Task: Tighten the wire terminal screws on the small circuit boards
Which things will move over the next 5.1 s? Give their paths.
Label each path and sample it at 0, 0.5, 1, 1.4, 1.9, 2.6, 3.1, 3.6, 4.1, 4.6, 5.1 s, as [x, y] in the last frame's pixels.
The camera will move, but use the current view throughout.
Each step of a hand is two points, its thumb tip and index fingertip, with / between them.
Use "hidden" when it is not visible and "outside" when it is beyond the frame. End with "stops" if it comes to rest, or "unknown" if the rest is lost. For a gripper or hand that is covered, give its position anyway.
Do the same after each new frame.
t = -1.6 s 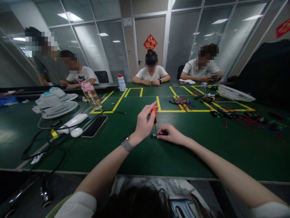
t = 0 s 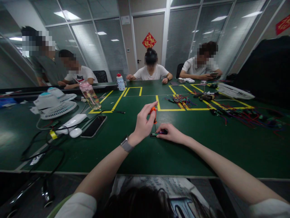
orange and black screwdriver: [155, 119] [153, 118] [156, 116] [155, 117] [152, 118] [155, 118] [154, 118] [148, 116] [142, 113] [140, 109] [153, 128]
left hand: [156, 112]/[159, 104] [153, 110]/[156, 100] [161, 115]/[162, 105] [158, 114]/[160, 103] [155, 110]/[154, 103] [155, 111]/[160, 102] [155, 110]/[158, 100] [149, 106]/[145, 102] [137, 105]/[135, 104] [148, 108]/[149, 103] [157, 132]/[156, 131]
right hand: [157, 137]/[157, 135] [157, 137]/[157, 135] [157, 137]/[157, 135] [156, 136]/[156, 135] [157, 136]/[156, 134] [157, 136]/[156, 134] [157, 136]/[156, 134] [157, 136]/[156, 134] [158, 126]/[157, 126] [159, 125]/[159, 127] [158, 134]/[158, 135]

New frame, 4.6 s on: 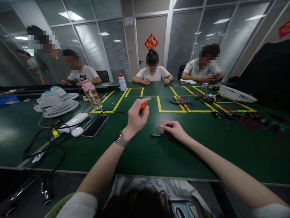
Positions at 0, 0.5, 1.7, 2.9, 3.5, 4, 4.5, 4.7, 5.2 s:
orange and black screwdriver: [142, 110] [154, 129] [152, 124] [149, 125] [150, 123] [151, 126] [153, 126] stops
small circuit board with wires: [158, 135] [160, 133] [157, 130] [158, 130] [189, 124] hidden hidden hidden hidden
left hand: [150, 109]/[151, 104] [158, 133]/[157, 132] [156, 126]/[156, 127] [152, 129]/[153, 129] [156, 126]/[155, 126] [156, 128]/[156, 128] [157, 129]/[157, 129] stops
right hand: [160, 126]/[160, 128] [159, 135]/[159, 136] [159, 126]/[159, 128] [157, 133]/[154, 131] [190, 127]/[189, 126] unknown

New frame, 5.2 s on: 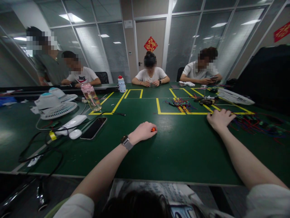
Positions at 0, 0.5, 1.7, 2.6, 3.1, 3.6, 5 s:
orange and black screwdriver: [153, 130] [153, 130] [147, 111] [151, 122] stops
left hand: [157, 132]/[157, 132] [157, 133]/[157, 133] [149, 108]/[153, 106] [150, 109]/[153, 109] [151, 110]/[154, 109] [149, 109]/[152, 109] [154, 112]/[157, 112]
right hand: [209, 113]/[215, 113] [174, 106]/[173, 105] [158, 138]/[156, 137] stops

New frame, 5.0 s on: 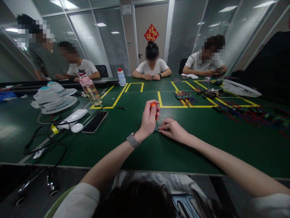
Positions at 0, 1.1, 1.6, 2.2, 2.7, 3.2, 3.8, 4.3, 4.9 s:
left hand: [156, 105]/[159, 105] [168, 106]/[170, 105] [160, 104]/[165, 103] [158, 107]/[163, 102] [159, 109]/[163, 105] [154, 106]/[160, 101] [157, 107]/[162, 100] [160, 108]/[162, 103] [157, 106]/[162, 102]

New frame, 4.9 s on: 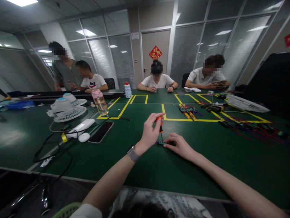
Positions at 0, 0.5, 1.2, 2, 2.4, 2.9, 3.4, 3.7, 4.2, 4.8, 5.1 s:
left hand: [161, 119]/[166, 116] [166, 122]/[169, 119] [167, 123]/[168, 117] [121, 125]/[116, 119] [125, 127]/[119, 121] [129, 128]/[123, 122] [124, 126]/[117, 122] stops
right hand: [164, 145]/[164, 145] [164, 145]/[164, 145] [165, 133]/[162, 119] [164, 129]/[163, 116] stops

